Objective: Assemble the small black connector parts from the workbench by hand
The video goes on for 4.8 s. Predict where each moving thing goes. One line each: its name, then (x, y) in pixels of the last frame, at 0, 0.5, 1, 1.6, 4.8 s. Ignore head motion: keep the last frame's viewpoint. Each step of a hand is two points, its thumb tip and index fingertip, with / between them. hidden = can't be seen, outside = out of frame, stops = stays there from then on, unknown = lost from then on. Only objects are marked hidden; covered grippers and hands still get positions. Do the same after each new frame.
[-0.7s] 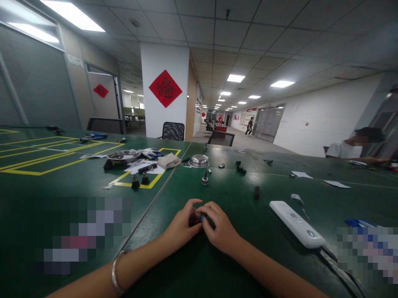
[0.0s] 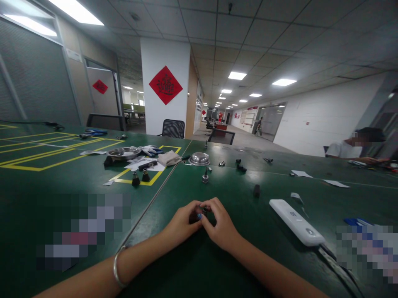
small black connector: (197, 215) (196, 216) (196, 216) (197, 215) (197, 203)
left hand: (204, 222)/(207, 210) (203, 222)/(204, 204) (203, 224)/(205, 206) (203, 222)/(207, 205) (195, 207)/(203, 199)

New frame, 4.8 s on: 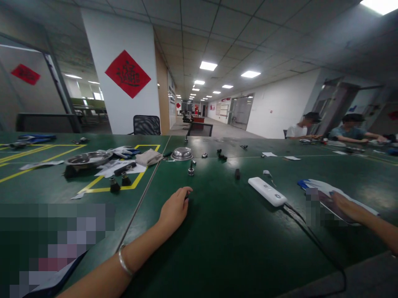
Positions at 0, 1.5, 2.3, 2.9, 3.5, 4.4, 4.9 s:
small black connector: (187, 196) (181, 200) (184, 200) (185, 199) (184, 201) (157, 187) (142, 179)
left hand: (186, 200)/(192, 191) (189, 200)/(178, 180) (188, 204)/(185, 188) (190, 203)/(186, 189) (189, 204)/(189, 190) (159, 178)/(159, 176) (140, 172)/(135, 161)

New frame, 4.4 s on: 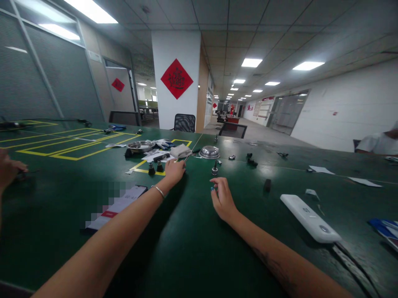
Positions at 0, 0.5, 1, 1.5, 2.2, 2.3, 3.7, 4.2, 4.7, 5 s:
small black connector: (181, 177) (171, 168) stops
small black connector: (152, 170) hidden hidden hidden (206, 185) (206, 185) hidden (210, 194) (211, 190) (211, 191)
left hand: (184, 170)/(185, 167) (170, 161)/(168, 151) (153, 168)/(150, 170) (169, 168)/(168, 171) (205, 184)/(206, 185) (207, 188)/(207, 188) (216, 220)/(237, 217) unknown
right hand: (214, 191)/(210, 182) (217, 193)/(209, 183) (219, 197)/(208, 182) (219, 198)/(205, 183) (211, 189)/(205, 180) (210, 189)/(204, 182) unknown

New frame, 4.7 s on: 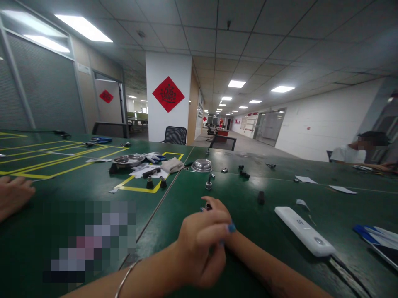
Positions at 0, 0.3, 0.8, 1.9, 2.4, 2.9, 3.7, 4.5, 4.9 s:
small black connector: (209, 207) (208, 208) (201, 211) (204, 210) stops
right hand: (205, 210)/(202, 202) (207, 209)/(202, 204) (208, 211)/(202, 204) (216, 215)/(213, 188) (223, 220)/(213, 193) (220, 223)/(213, 197) (211, 223)/(210, 203) (206, 212)/(211, 203) (207, 211)/(212, 202)

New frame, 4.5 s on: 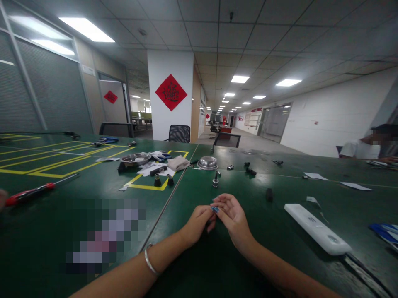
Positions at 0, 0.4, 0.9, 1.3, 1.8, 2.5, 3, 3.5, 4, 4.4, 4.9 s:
small black connector: (215, 206) (215, 206) (215, 206) (215, 206) (215, 206) (215, 206) (215, 206) (215, 206) (214, 210) (211, 212) (208, 214)
left hand: (215, 207)/(210, 222) (215, 208)/(210, 222) (214, 208)/(209, 221) (213, 210)/(209, 223) (217, 207)/(209, 221) (215, 208)/(208, 221) (214, 208)/(209, 222) (208, 202)/(209, 198) (216, 217)/(217, 202) (216, 214)/(218, 212) (217, 218)/(217, 215)
right hand: (216, 209)/(221, 199) (217, 208)/(221, 199) (216, 208)/(220, 200) (214, 210)/(219, 203) (219, 211)/(221, 201) (222, 211)/(222, 202) (222, 211)/(223, 202) (233, 207)/(229, 194) (221, 207)/(216, 194) (218, 210)/(212, 204) (216, 212)/(211, 205)

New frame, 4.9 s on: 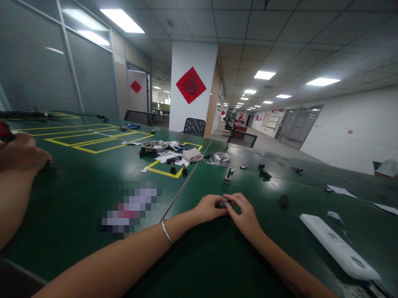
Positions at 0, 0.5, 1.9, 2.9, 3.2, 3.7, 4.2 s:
small black connector: (223, 204) (222, 204) (228, 204) (188, 180) (176, 173) stops
left hand: (228, 211)/(228, 209) (227, 210)/(226, 210) (227, 209)/(231, 193) (195, 170)/(191, 158) (238, 211)/(234, 215) (238, 214)/(236, 223) (232, 208)/(227, 220)
right hand: (228, 205)/(223, 198) (228, 205)/(222, 200) (243, 204)/(239, 186) (251, 200)/(247, 178) (271, 210)/(257, 177) (259, 194)/(251, 181) (232, 205)/(234, 190)

